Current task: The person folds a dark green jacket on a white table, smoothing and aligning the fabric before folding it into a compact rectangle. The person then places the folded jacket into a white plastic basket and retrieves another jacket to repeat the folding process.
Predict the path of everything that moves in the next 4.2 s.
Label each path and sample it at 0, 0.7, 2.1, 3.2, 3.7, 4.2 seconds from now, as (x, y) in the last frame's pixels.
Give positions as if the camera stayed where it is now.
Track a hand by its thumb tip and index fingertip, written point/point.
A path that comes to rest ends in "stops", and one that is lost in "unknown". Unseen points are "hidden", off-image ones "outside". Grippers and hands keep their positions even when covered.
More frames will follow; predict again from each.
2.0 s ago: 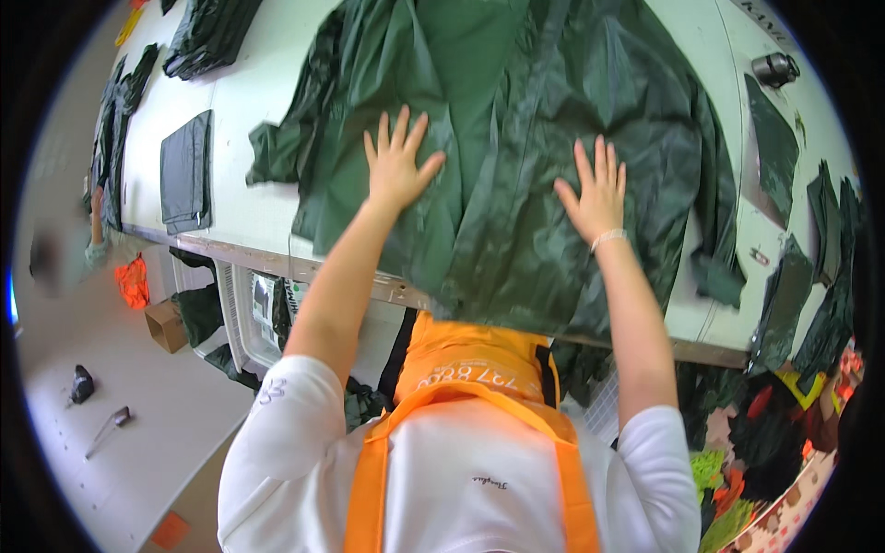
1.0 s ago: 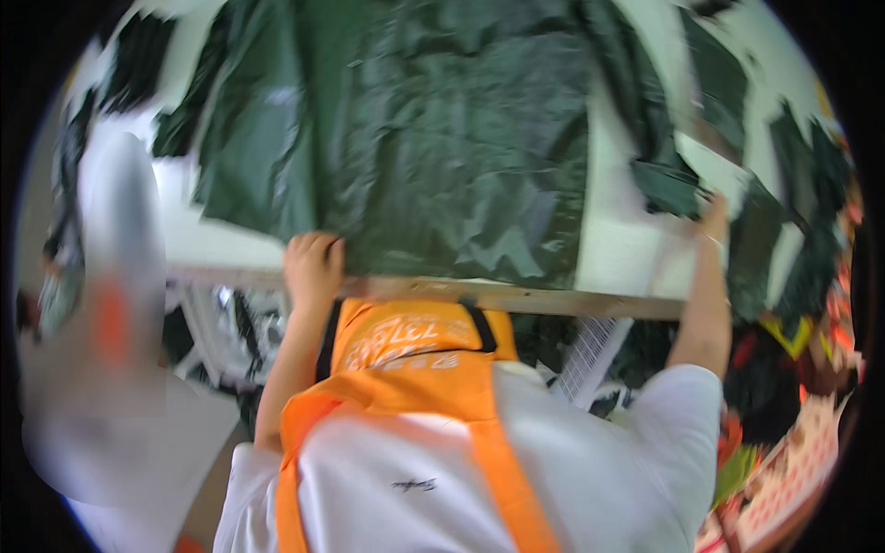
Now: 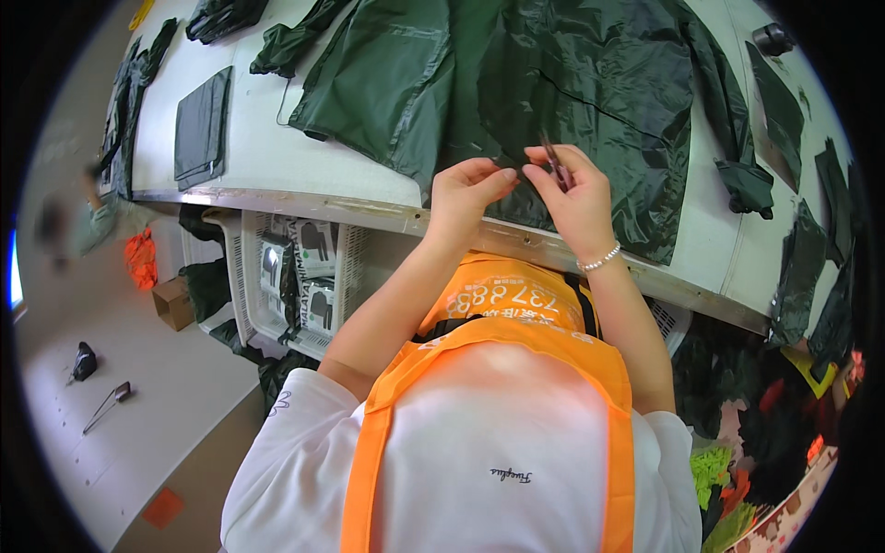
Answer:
dark green rain jacket: (505, 83) (495, 69) (518, 81) (518, 89) (521, 96) (521, 96)
small thread snips: (555, 160) (592, 154) (618, 156) hidden hidden hidden
left hand: (506, 173)/(502, 170) (514, 152)/(521, 160) (565, 199)/(564, 193) (561, 191)/(562, 186) (557, 195)/(557, 192) (558, 196)/(557, 193)
right hand: (536, 170)/(537, 160) (582, 172)/(563, 177) (596, 171)/(591, 172) (587, 212)/(599, 220) (559, 217)/(569, 230) (560, 216)/(570, 228)

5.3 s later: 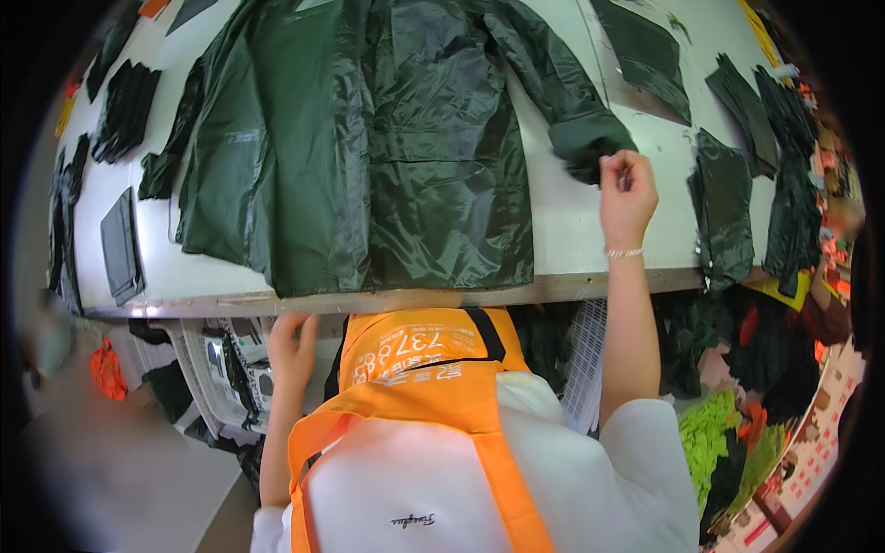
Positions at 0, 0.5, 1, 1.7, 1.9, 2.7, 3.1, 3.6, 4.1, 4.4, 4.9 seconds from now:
dark green rain jacket: (366, 138) (375, 117) (383, 109) (362, 130) (362, 130) (371, 137) (373, 139) (377, 140) (375, 143) stops
small thread snips: hidden hidden (467, 230) (504, 196) (518, 191) (539, 173) (559, 156) (542, 191) stops
left hand: (316, 322)/(311, 323) (591, 190)/(569, 118) (455, 171)/(443, 142) (482, 217)/(466, 199) (485, 211)/(470, 181) (494, 196)/(490, 182) (501, 195)/(490, 184) stops
right hand: (598, 168)/(608, 164) (609, 189)/(610, 187) (489, 227)/(476, 205) (492, 194)/(497, 179) (499, 188)/(505, 182) (515, 172)/(518, 172) (541, 160)/(537, 159) (534, 198)/(538, 187) (533, 200)/(538, 187) stops

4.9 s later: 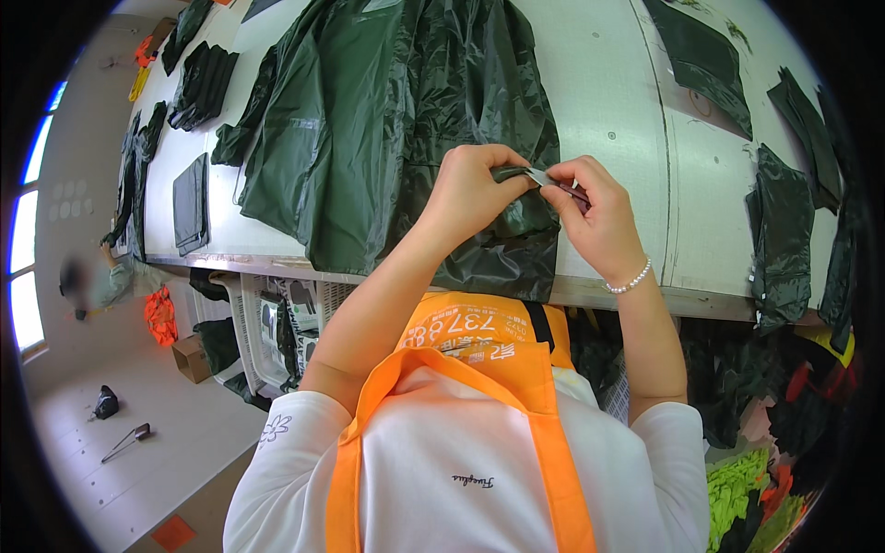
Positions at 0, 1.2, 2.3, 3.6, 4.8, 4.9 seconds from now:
small thread snips: (556, 185) (623, 152) (698, 213) (621, 257) (607, 255) (598, 257)
left hand: (522, 183)/(518, 169) (550, 216)/(541, 169) (484, 168)/(467, 163) (514, 219)/(513, 210) (536, 235)/(528, 233) (537, 235)/(530, 236)
right hand: (546, 192)/(553, 179) (585, 156)/(596, 162) (640, 194)/(660, 212) (601, 246)/(615, 242) (595, 263)/(601, 249) (582, 265)/(592, 251)

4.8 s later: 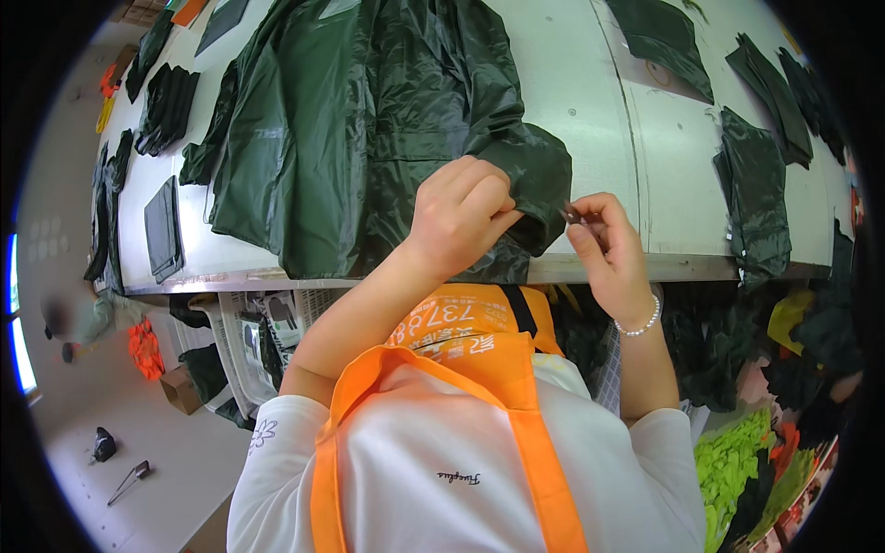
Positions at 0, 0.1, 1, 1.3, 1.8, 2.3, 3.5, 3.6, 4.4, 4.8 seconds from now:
small thread snips: (581, 220) (571, 223) (569, 226) (578, 213) hidden hidden (635, 259) (632, 263) (579, 232) (571, 226)
left hand: (507, 208)/(498, 204) (508, 208)/(500, 206) (515, 220)/(508, 217) (526, 222)/(520, 218) (331, 201)/(312, 189) (228, 205)/(207, 216) (573, 205)/(585, 200) (560, 204)/(572, 201) (526, 210)/(526, 211) (526, 220)/(523, 218)
right hand: (569, 229)/(574, 215) (557, 232)/(565, 219) (557, 231)/(568, 217) (546, 224)/(551, 194) (670, 213)/(671, 211) (709, 207)/(711, 212) (607, 232)/(623, 232) (604, 236)/(620, 235) (565, 237)/(576, 223) (561, 226)/(570, 220)

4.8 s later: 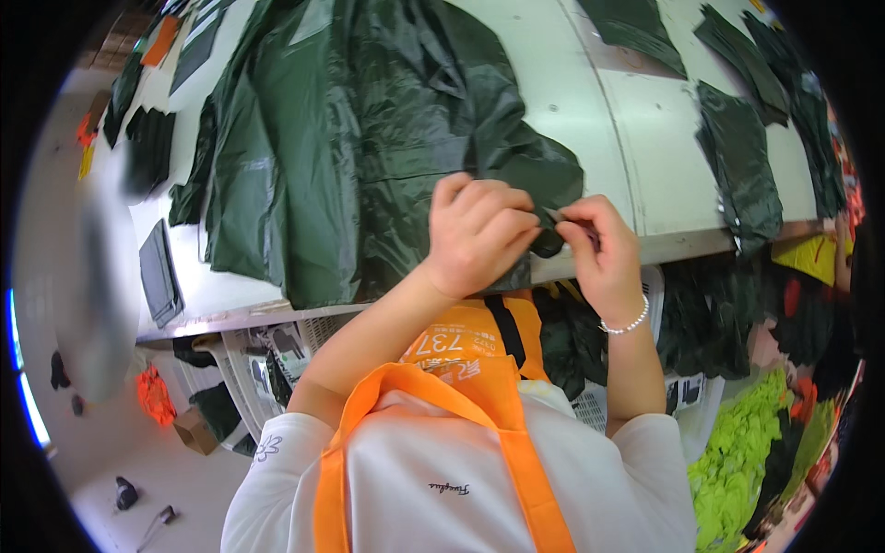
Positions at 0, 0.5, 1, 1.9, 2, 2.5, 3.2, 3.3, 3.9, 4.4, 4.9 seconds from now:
dark green rain jacket: (359, 152) (378, 145) (310, 152) (344, 129) (336, 131) (342, 139) (325, 134) (326, 134) (331, 130) (331, 134) (337, 132)
small thread snips: (573, 224) (433, 232) (319, 215) (200, 204) (204, 203) (223, 227) (211, 236) (213, 238) (213, 232) (219, 233) (246, 190)
left hand: (529, 224)/(527, 222) (205, 249)/(200, 277) (134, 219)/(131, 219) (194, 232)/(180, 230) (200, 242)/(184, 239) (200, 240)/(208, 234) (191, 247)/(201, 240) (191, 242)/(202, 239) (192, 233)/(203, 234) (186, 234)/(197, 233) (213, 256)/(211, 244)
right hand: (563, 226)/(571, 218) (388, 226)/(391, 222) (282, 258)/(286, 252) (189, 212)/(193, 199) (194, 214)/(202, 201) (210, 247)/(206, 219) (197, 238)/(191, 236) (201, 241)/(190, 238) (195, 244)/(197, 233) (202, 250)/(198, 220) (233, 206)/(228, 204)

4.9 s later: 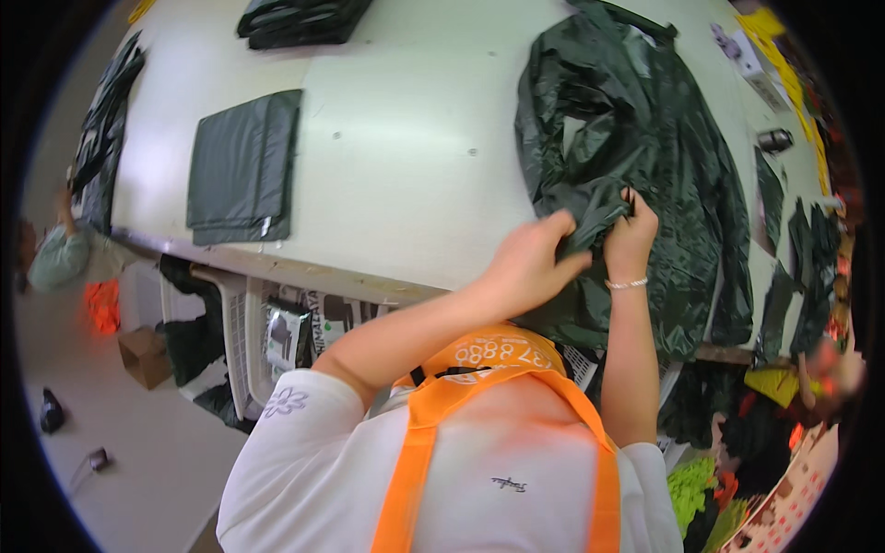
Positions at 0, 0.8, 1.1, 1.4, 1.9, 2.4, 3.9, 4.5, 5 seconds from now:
dark green rain jacket: (636, 180) (636, 194) (645, 196) (647, 202) (647, 213) (642, 218) (662, 231) (640, 236) (696, 294)
small thread snips: (629, 205) (598, 271) (644, 279) (636, 294) (598, 285) (580, 294) (761, 299) (761, 299) hidden
left hand: (577, 252)/(569, 231) (527, 183)/(521, 183) (482, 203)/(466, 204) (525, 245)/(530, 238) (540, 269)/(544, 265) (536, 275)/(543, 272) (611, 297)/(604, 284) (536, 252)/(521, 241) (486, 218)/(478, 221)
right hand: (609, 208)/(612, 204) (556, 254)/(586, 254) (627, 265)/(640, 271) (623, 282)/(633, 290) (592, 297)/(601, 278) (571, 302)/(580, 288) (644, 319)/(645, 309) (633, 312)/(637, 307) (808, 309)/(798, 309)

